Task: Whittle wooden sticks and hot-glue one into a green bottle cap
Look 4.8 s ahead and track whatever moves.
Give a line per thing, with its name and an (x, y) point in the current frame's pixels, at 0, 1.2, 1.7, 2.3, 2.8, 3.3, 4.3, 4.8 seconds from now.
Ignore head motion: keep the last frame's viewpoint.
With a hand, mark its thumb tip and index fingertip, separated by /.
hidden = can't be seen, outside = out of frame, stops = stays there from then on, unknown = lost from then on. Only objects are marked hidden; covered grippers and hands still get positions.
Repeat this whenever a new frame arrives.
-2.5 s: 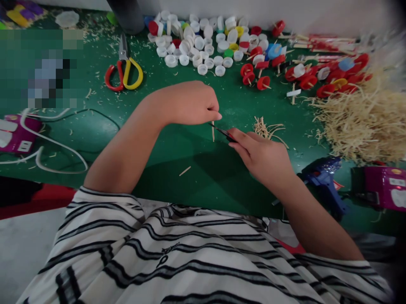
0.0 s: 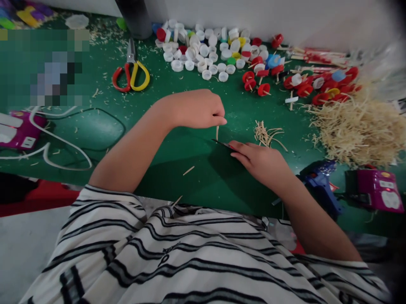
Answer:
short wooden stick: (217, 132) (216, 130) (216, 132) (217, 131) (217, 130) (216, 129) (217, 140) (226, 132)
red and black utility knife: (231, 148) (232, 150) (232, 141) (234, 146) (234, 151) (236, 155) (239, 128) (247, 131)
left hand: (227, 123)/(204, 125) (223, 118)/(204, 116) (225, 120)/(205, 117) (227, 118)/(205, 113) (227, 119)/(203, 114) (229, 118)/(204, 115) (221, 129)/(196, 143) (174, 218)/(170, 218)
right hand: (233, 154)/(228, 144) (236, 155)/(230, 146) (236, 148)/(230, 136) (236, 153)/(230, 143) (237, 155)/(230, 146) (225, 171)/(223, 162) (221, 149)/(218, 142) (226, 150)/(230, 145)

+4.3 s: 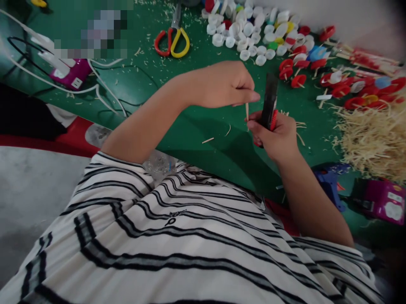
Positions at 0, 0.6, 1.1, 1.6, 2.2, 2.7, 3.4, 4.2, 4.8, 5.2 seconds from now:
short wooden stick: (247, 112) (255, 108) (257, 108) (257, 109) (255, 110) (258, 110) (259, 109) (263, 108) (268, 105) (266, 105)
red and black utility knife: (269, 106) (277, 110) (278, 109) (277, 110) (275, 112) (278, 112) (279, 111) (280, 115) (285, 112) (284, 113)
left hand: (257, 98)/(232, 105) (185, 179)/(180, 181) (191, 175)/(190, 175) (182, 167)/(183, 167) (187, 164)/(185, 164) (185, 165)/(185, 164) (184, 154)/(187, 154) (184, 176)/(184, 165) (182, 162)/(183, 162) unknown
right hand: (246, 124)/(243, 119) (251, 125)/(255, 124) (250, 126)/(255, 124) (250, 125)/(255, 124) (249, 127)/(254, 125) (251, 126)/(257, 124) (251, 127)/(258, 124) (254, 126)/(261, 125) stops

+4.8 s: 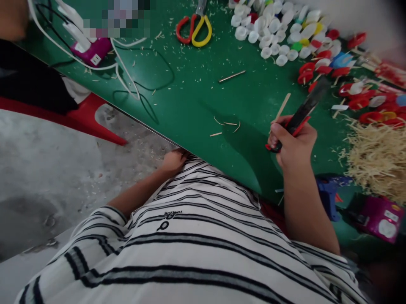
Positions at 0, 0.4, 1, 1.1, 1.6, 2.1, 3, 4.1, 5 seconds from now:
short wooden stick: (283, 106) (281, 107) (283, 107) (283, 106) (282, 108) (274, 111) (278, 101) (267, 104) (266, 102)
red and black utility knife: (299, 116) (298, 117) (301, 116) (301, 114) (301, 115) (293, 118) (311, 110) (274, 114) (271, 116)
right hand: (269, 126)/(275, 124) (267, 125)/(274, 124) (270, 123)/(276, 124) (269, 123)/(275, 124) (269, 124)/(275, 124) (265, 127)/(269, 126) (288, 115)/(291, 115) (286, 131)/(272, 114) (273, 128)/(271, 110)

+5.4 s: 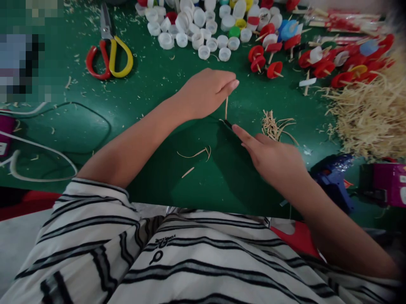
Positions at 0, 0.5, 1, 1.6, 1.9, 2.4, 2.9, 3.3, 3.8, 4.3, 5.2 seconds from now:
short wooden stick: (226, 108) (226, 113) (229, 111) (233, 113) (236, 115) (221, 121) (216, 129) stops
red and black utility knife: (233, 129) (234, 116) (236, 120) (240, 125) (245, 136) (247, 138) (228, 132) (230, 137) (228, 138) (227, 142) (234, 144)
left hand: (238, 81)/(222, 98) (236, 85)/(224, 97) (242, 89)/(231, 104) (241, 97)/(233, 108) (240, 104)/(230, 111) (230, 106)/(212, 119) (218, 114)/(207, 122) (225, 115)/(213, 123) (225, 119)/(216, 126) (220, 115)/(211, 124) (221, 113)/(210, 127)
right hand: (250, 145)/(235, 125) (253, 133)/(234, 115) (257, 140)/(238, 118) (259, 152)/(243, 128) (261, 153)/(249, 134) (256, 151)/(246, 132) (243, 145)/(226, 129) (241, 152)/(229, 132) (238, 153)/(227, 133) (243, 159)/(227, 137) (247, 160)/(234, 141)

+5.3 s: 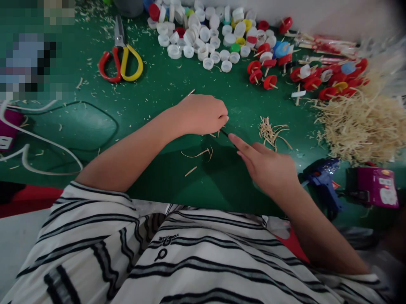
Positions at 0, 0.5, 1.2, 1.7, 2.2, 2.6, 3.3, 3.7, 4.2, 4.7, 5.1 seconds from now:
red and black utility knife: (231, 139) (229, 137) (227, 136) (230, 133) (229, 131) (225, 137) (228, 133) stops
left hand: (225, 118)/(212, 130) (222, 117)/(208, 128) (221, 113)/(208, 125) (224, 113)/(214, 124) (225, 113)/(212, 125) (224, 113)/(212, 125) (227, 114)/(215, 126) stops
right hand: (245, 155)/(232, 137) (240, 153)/(229, 135) (235, 149)/(226, 131) (240, 144)/(231, 129) (235, 142)/(226, 125) (237, 149)/(224, 133) (247, 149)/(229, 131) (247, 151)/(229, 133) stops

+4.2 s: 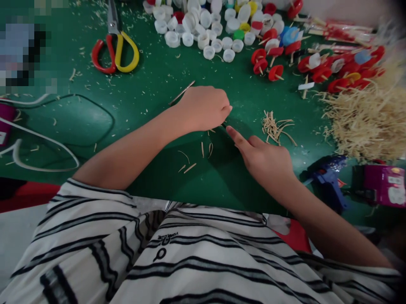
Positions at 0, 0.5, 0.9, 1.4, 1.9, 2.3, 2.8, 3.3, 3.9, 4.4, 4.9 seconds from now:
left hand: (231, 108)/(218, 120) (229, 108)/(217, 117) (230, 106)/(216, 118) (225, 110)/(215, 119) (227, 111)/(218, 119) (225, 112)/(216, 119) (227, 116)/(220, 120) (226, 114)/(219, 120) (223, 112)/(216, 119) (223, 114)/(218, 118) (226, 113)/(219, 118)
right hand: (247, 149)/(229, 128) (251, 146)/(231, 126) (249, 148)/(229, 129) (251, 141)/(232, 126) (242, 142)/(231, 125) (245, 143)/(233, 128) (242, 138)/(230, 124) (248, 139)/(236, 125) (246, 144)/(233, 130) (246, 138)/(233, 124) (248, 138)/(235, 125)

